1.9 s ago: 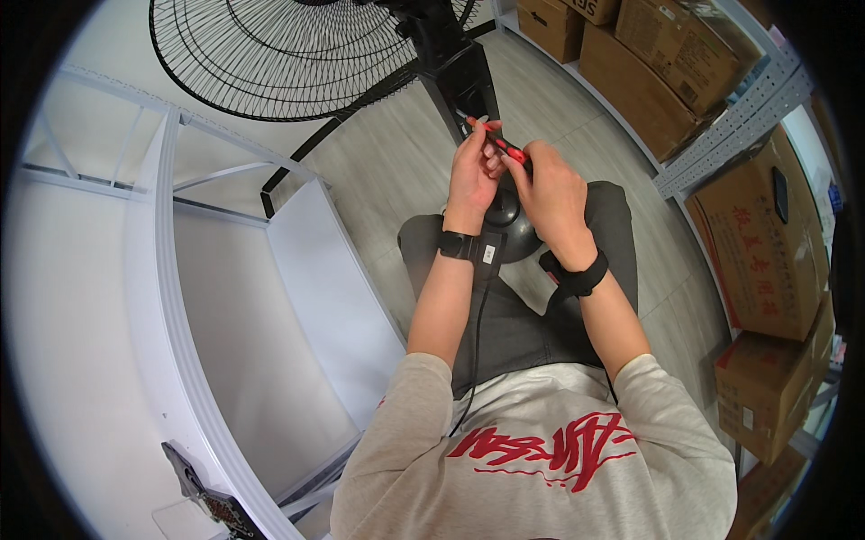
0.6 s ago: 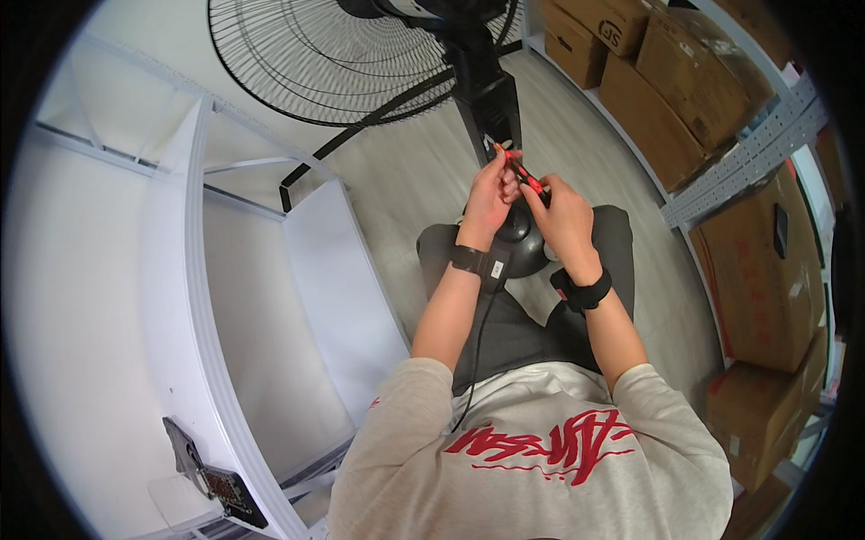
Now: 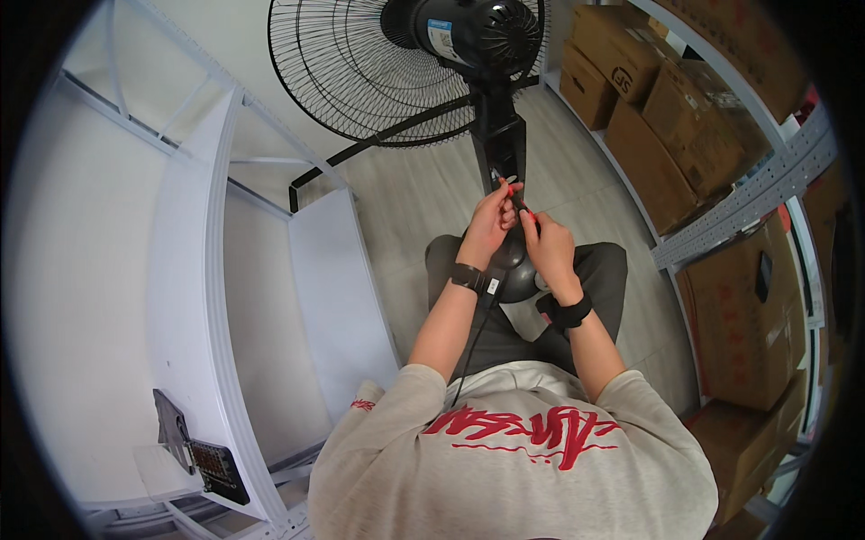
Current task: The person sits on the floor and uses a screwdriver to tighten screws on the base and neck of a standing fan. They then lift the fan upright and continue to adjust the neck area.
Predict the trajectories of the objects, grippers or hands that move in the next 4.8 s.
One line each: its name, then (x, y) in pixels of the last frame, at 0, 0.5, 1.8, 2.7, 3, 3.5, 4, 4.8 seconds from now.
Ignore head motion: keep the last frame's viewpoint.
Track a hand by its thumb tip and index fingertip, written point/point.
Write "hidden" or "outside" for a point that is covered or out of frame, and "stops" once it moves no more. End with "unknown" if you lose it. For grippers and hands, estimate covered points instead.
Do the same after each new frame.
red and black screwdriver: (522, 207) (520, 202) (520, 232) (516, 235) (519, 236) (555, 225) (567, 212) (530, 197)
left hand: (502, 183)/(520, 187) (502, 182)/(520, 186) (470, 206)/(472, 199) (467, 205)/(471, 200) (471, 207)/(474, 202) (507, 191)/(511, 187) (519, 170)/(525, 168) (496, 153)/(501, 151)
right hand: (524, 214)/(530, 222) (527, 210)/(529, 224) (532, 242)/(539, 251) (528, 243)/(534, 249) (529, 246)/(538, 250) (566, 238)/(572, 240) (574, 226)/(576, 229) (546, 213)/(554, 223)

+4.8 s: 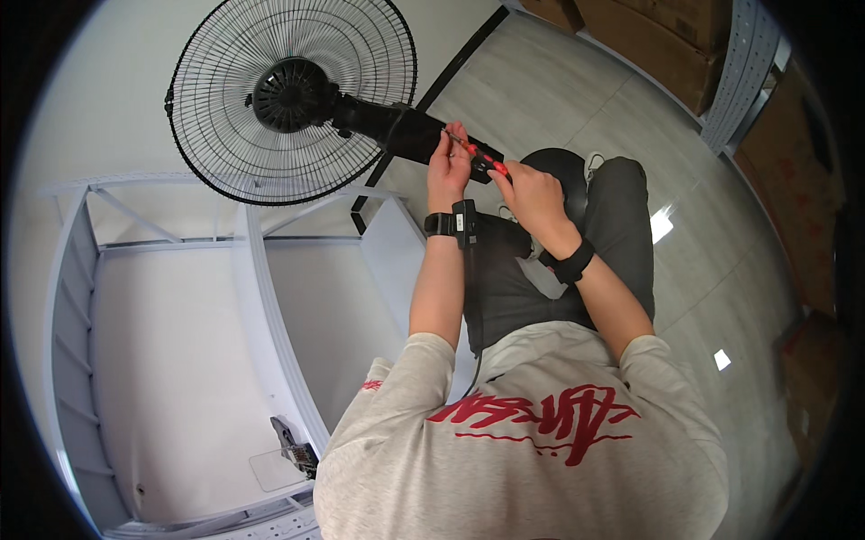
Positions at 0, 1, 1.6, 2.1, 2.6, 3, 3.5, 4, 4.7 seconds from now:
red and black screwdriver: (485, 159) (466, 148) (469, 144) (479, 145) (486, 146) stops
left hand: (440, 133)/(447, 126) (439, 135)/(447, 126) (446, 134)/(452, 127) (456, 133)/(461, 128) (459, 132)/(468, 126) stops
right hand: (491, 174)/(511, 177) (470, 161)/(491, 167) (470, 155)/(490, 162) (487, 157)/(504, 157) (489, 154)/(507, 157) (488, 152)/(510, 157) (486, 156)/(505, 156) stops

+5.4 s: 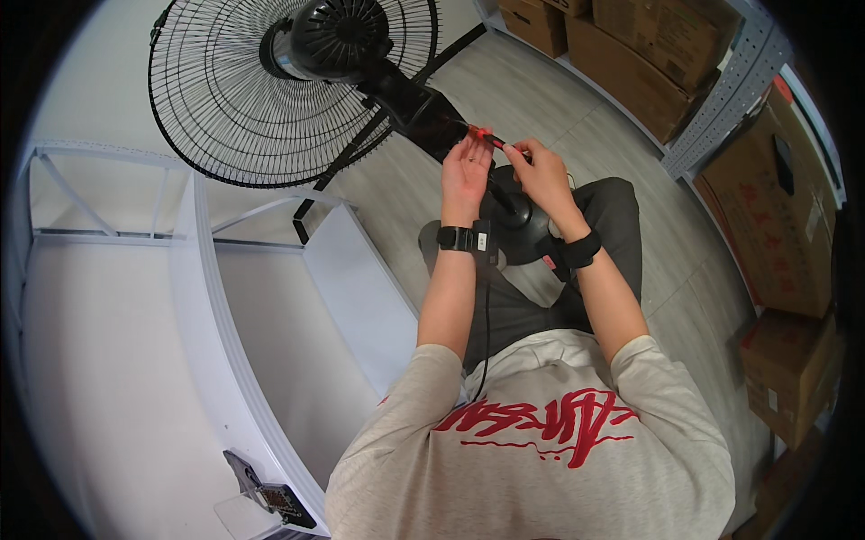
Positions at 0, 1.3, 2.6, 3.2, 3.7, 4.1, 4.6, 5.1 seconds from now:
red and black screwdriver: (497, 143) (524, 153) (516, 161) (518, 164) (520, 163) (530, 158) (501, 132) (486, 120)
left hand: (467, 139)/(474, 129) (468, 148)/(472, 162) (460, 156)/(461, 147) (458, 154)/(462, 145) (456, 147)/(460, 140) (457, 134)/(459, 124) (438, 102)/(445, 93) (432, 101)/(449, 93)
right hand: (506, 148)/(514, 154) (543, 155)/(540, 164) (537, 163)/(537, 172) (539, 166)/(537, 172) (539, 170)/(542, 167) (546, 173)/(549, 156) (514, 151)/(521, 137) (497, 137)/(504, 120)

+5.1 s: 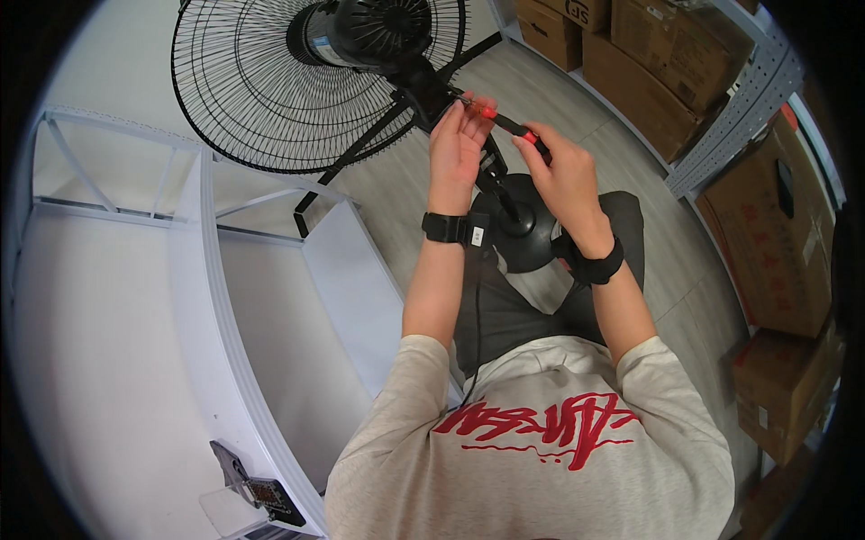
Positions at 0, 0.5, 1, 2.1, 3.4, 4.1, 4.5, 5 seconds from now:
left hand: (456, 101)/(472, 95) (453, 96)/(479, 95) (463, 95)/(479, 96) (466, 98)/(474, 91) (479, 103)/(478, 94) (475, 103)/(475, 97) stops
right hand: (519, 141)/(527, 126) (511, 136)/(520, 122) (515, 121)/(529, 126) (510, 128)/(529, 129) stops

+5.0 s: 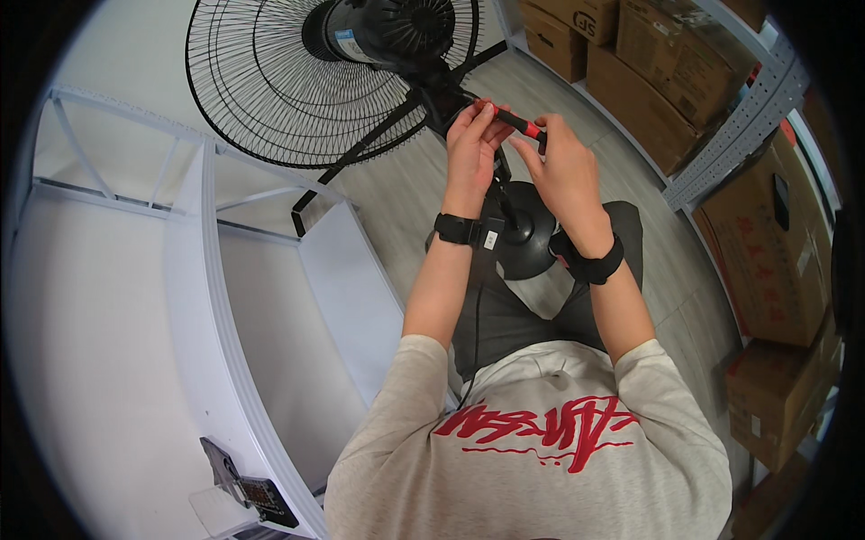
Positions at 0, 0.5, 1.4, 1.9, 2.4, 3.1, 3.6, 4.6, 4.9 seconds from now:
red and black screwdriver: (514, 121) (519, 123) (502, 144) (496, 140) stops
left hand: (484, 107)/(487, 102) (483, 109)/(494, 102) (458, 124)/(478, 117) (453, 121)/(471, 112) (454, 117)/(473, 111) (454, 118)/(471, 118) (458, 112)/(425, 98) stops
right hand: (523, 129)/(542, 134) (532, 136)/(548, 141) (517, 166)/(529, 156) (510, 160)/(520, 150) (510, 160)/(522, 153) (511, 152)/(527, 149) (501, 164)/(506, 146) (498, 153)/(521, 159) (503, 151)/(523, 154)

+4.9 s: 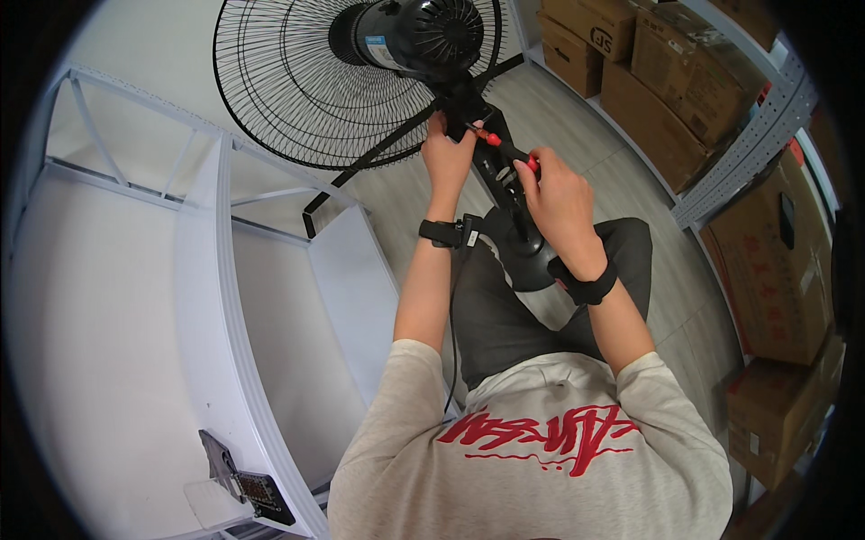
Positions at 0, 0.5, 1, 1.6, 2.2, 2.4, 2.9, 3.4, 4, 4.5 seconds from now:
red and black screwdriver: (511, 151) (540, 139) (535, 141) (527, 133) (526, 134) (525, 135) (526, 133) (525, 133) (554, 170) (527, 196)
left hand: (478, 121)/(449, 108) (487, 112)/(450, 99) (484, 115)/(452, 101) (486, 115)/(453, 103) (485, 114)/(450, 104) (485, 115)/(451, 104) (486, 115)/(455, 105) (486, 116)/(456, 105) (499, 168)/(456, 138) (500, 168)/(472, 153)
right hand: (520, 164)/(538, 167) (552, 153)/(564, 148) (545, 155)/(556, 148) (541, 150)/(550, 141) (535, 147)/(550, 150) (535, 146)/(551, 154) (534, 147)/(554, 150) (536, 144)/(554, 158) (564, 185)/(572, 191) (535, 206)/(546, 210)

